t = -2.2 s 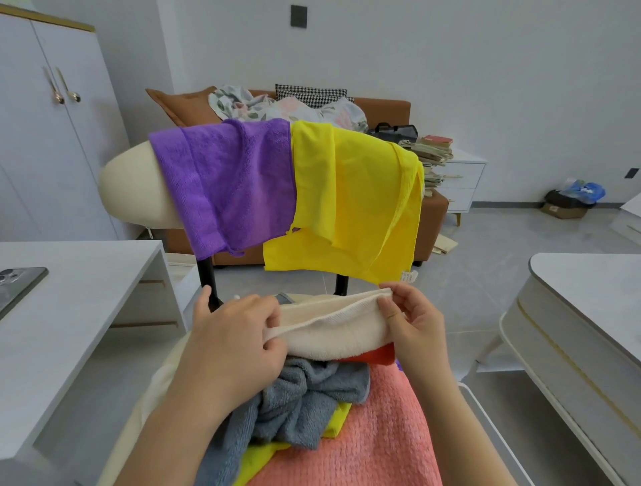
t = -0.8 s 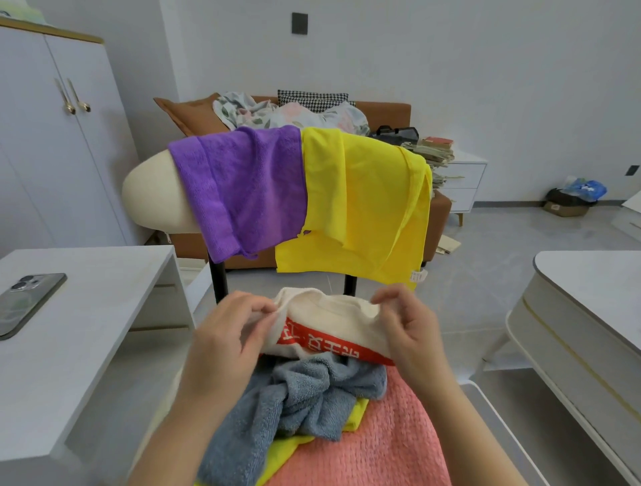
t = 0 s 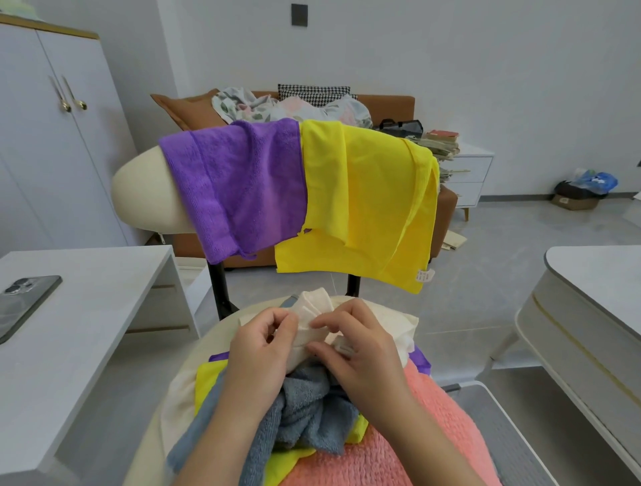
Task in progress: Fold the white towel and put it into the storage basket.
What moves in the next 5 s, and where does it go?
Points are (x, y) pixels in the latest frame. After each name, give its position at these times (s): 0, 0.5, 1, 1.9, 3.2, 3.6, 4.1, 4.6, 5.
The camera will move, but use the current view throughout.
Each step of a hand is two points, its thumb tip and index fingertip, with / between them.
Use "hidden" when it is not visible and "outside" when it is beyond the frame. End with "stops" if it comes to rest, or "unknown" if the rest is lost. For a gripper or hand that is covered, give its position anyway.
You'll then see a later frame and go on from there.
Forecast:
white towel with red stripe: (312, 323) (314, 320) (319, 315) (324, 314) (339, 247) (331, 244) (323, 196) (315, 295) (312, 263)
left hand: (293, 312)/(305, 327) (300, 313)/(311, 316) (313, 338)/(319, 332) (189, 276)/(203, 275) outside outside outside outside outside
right hand: (309, 339)/(310, 323) (311, 340)/(310, 336) (321, 327)/(321, 333) (434, 250)/(444, 281) outside outside outside outside/(543, 55) outside/(593, 22)

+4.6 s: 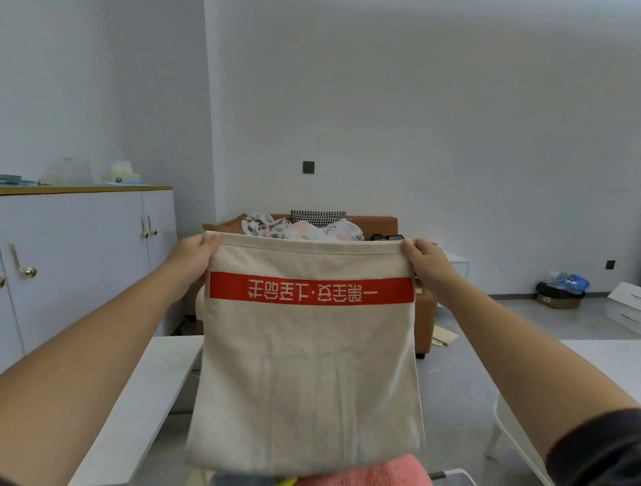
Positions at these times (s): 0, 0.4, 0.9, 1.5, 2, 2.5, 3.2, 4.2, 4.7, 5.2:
white towel with red stripe: (309, 353) (307, 336) (306, 409) (303, 454) (307, 464) (308, 470) (308, 475) (310, 469) (313, 466) (318, 448)
left hand: (217, 230)/(226, 241) (205, 227)/(216, 238) (221, 296)/(219, 308) (206, 445)/(202, 441) outside (207, 455)/(208, 457) (230, 418)/(238, 431) (224, 416)/(228, 432) (223, 418)/(225, 438) (227, 422)/(225, 444)
right hand: (402, 238)/(397, 254) (407, 235)/(403, 250) (378, 300)/(382, 310) (408, 422)/(407, 417) outside (407, 444)/(401, 433) (380, 402)/(375, 416) (395, 403)/(394, 427) (405, 406)/(403, 428) (412, 390)/(407, 408)

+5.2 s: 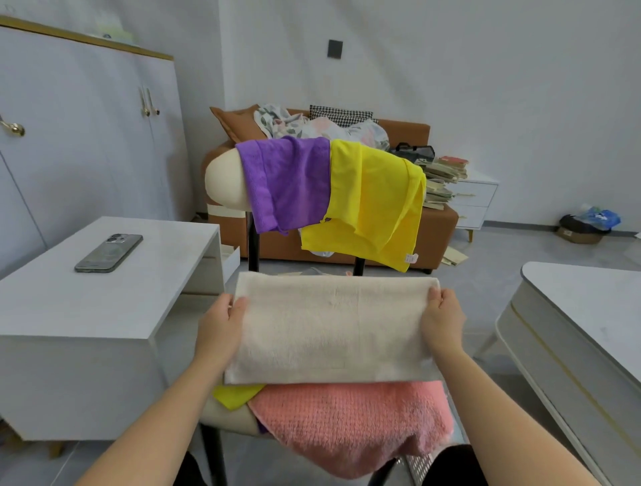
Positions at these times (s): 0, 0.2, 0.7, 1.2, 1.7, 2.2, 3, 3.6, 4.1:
white towel with red stripe: (334, 329) (332, 337) (323, 331) (334, 342) (345, 341) (345, 339) (343, 340) (341, 339) (364, 345)
left hand: (242, 295)/(241, 314) (243, 319)/(245, 337) (245, 299)/(248, 308) (311, 292)/(309, 306) (304, 296)/(319, 278) (335, 279)/(320, 284) (328, 282)/(309, 284) (324, 285)/(312, 292) (341, 303)/(359, 310)
right hand: (439, 287)/(429, 304) (421, 303)/(431, 296) (315, 329)/(315, 293) (327, 312)/(313, 300) (350, 304)/(343, 300) (345, 293)/(334, 299) (352, 300)/(357, 314) (350, 332)/(343, 307) (352, 322)/(347, 312)

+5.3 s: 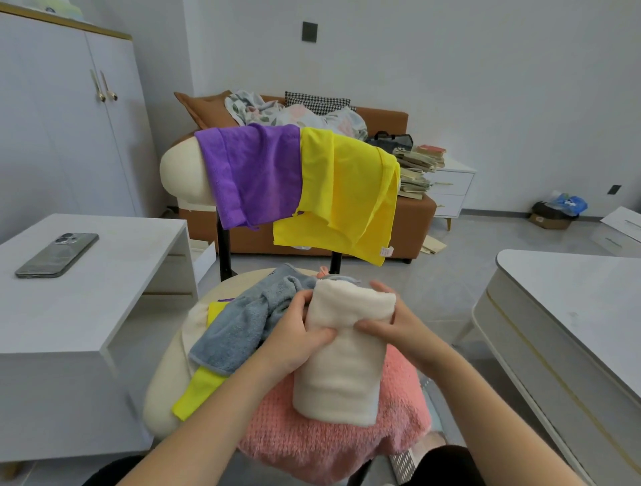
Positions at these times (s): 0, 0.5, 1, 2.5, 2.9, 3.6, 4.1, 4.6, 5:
white towel with red stripe: (344, 353) (324, 375) (333, 389) (451, 301) (465, 348) (423, 395) (425, 414) (433, 449) (432, 458)
left hand: (341, 329)/(327, 294) (320, 353)/(336, 294) (318, 341)/(304, 323) (406, 301)/(388, 296) (420, 345)/(402, 341) unknown
right hand: (354, 323)/(360, 285) (353, 355)/(337, 307) (345, 332)/(347, 318) (470, 288)/(465, 295) (483, 352)/(478, 352) (438, 401)/(441, 390) (437, 412)/(451, 390) (447, 436)/(447, 414) (442, 443)/(435, 432)

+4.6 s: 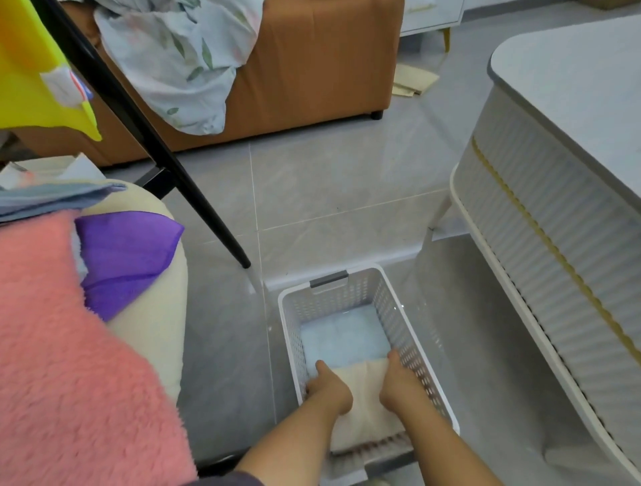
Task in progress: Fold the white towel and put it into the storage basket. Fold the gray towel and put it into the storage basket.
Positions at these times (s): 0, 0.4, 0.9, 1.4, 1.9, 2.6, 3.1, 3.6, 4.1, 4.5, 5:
white towel with red stripe: (365, 403) (364, 412) (363, 410) outside hidden hidden hidden hidden hidden hidden hidden
gray towel: (45, 198) (45, 198) (45, 198) (45, 198) (14, 295) outside outside outside outside outside hidden
left hand: (340, 401)/(314, 361) (342, 404)/(343, 394) (328, 424)/(345, 414) (293, 316)/(304, 291) outside unknown
right hand: (389, 379)/(395, 344) (382, 388)/(378, 369) (393, 414)/(373, 390) (349, 311)/(345, 286) outside unknown

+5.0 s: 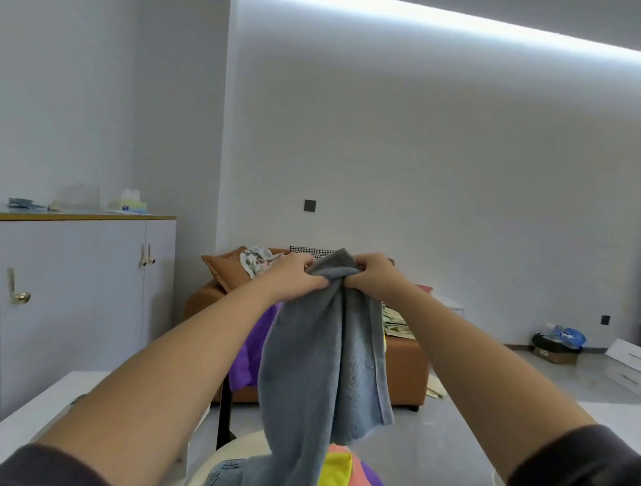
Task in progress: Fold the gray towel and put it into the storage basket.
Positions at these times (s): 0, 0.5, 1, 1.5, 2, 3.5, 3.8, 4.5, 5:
gray towel: (320, 366) (324, 368) (291, 340) (298, 278) (337, 217) outside outside outside outside
left hand: (321, 281)/(318, 278) (308, 257)/(307, 255) (234, 205)/(231, 205) (213, 108)/(222, 118) (282, 32)/outside (227, 450)/(236, 445) outside outside/(315, 476) outside
right hand: (349, 280)/(348, 282) (355, 288)/(364, 290) (402, 267)/(414, 262) (430, 148)/(418, 140) (422, 31)/outside (389, 440)/(377, 447) outside (347, 452)/(338, 449) (344, 474)/(320, 454)

